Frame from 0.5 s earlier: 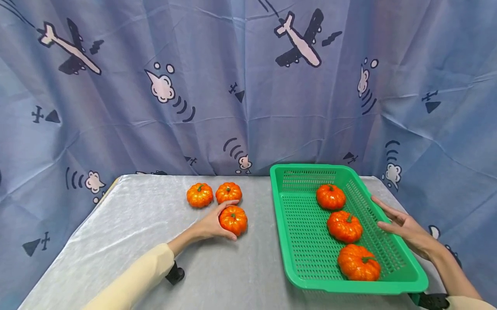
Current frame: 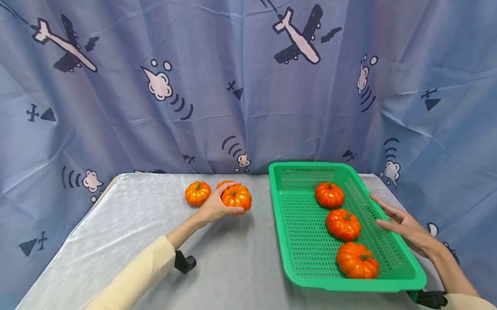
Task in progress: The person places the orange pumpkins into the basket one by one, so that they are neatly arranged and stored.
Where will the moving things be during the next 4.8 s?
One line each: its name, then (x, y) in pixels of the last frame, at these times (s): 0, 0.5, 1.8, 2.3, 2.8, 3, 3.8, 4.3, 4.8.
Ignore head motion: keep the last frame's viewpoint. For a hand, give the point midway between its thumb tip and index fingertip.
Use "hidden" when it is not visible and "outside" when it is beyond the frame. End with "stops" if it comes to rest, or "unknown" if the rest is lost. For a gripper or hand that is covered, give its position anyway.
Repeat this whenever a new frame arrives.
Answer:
small orange pumpkin: (236, 199) (270, 179) (307, 189) (304, 201) (302, 204) stops
left hand: (252, 196) (283, 173) (320, 188) (318, 199) (314, 202) (314, 202) (312, 199) (277, 176) (240, 195)

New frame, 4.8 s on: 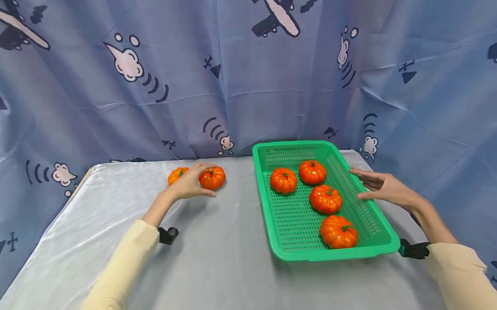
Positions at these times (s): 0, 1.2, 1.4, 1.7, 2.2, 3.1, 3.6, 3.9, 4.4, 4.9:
small orange pumpkin: (212, 177) (220, 160) (228, 157) (246, 163) (278, 175) (299, 186) (301, 188) (300, 190) (299, 195) (298, 201)
left hand: (225, 180) (232, 162) (239, 158) (258, 161) (289, 172) (310, 187) (312, 191) (311, 190) (309, 195) (308, 200)

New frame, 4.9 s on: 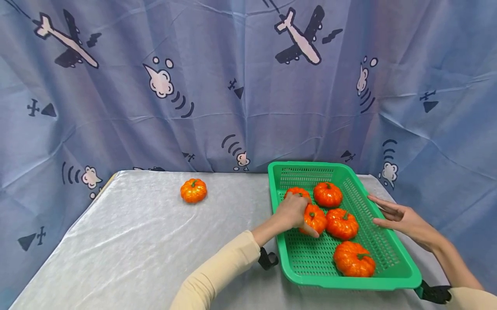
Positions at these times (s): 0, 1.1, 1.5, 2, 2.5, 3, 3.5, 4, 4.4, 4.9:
small orange pumpkin: (311, 220) (300, 228) stops
small orange pumpkin: (193, 191) (193, 191) (193, 191) (193, 191) (193, 191) (196, 191) (208, 188) (207, 188) (208, 188) (210, 181)
left hand: (322, 220) (309, 224) (284, 188) (207, 173) (197, 186) (207, 188) (219, 183) (215, 182) (219, 184) (225, 180)

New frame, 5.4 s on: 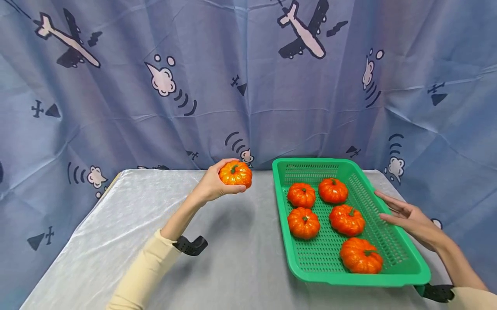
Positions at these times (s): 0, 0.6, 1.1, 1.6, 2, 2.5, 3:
small orange pumpkin: (235, 176) (289, 206) (326, 228) (330, 240) (326, 252) (323, 254) (314, 256)
left hand: (250, 175) (304, 205) (338, 228) (343, 241) (341, 252) (336, 254) (328, 257)

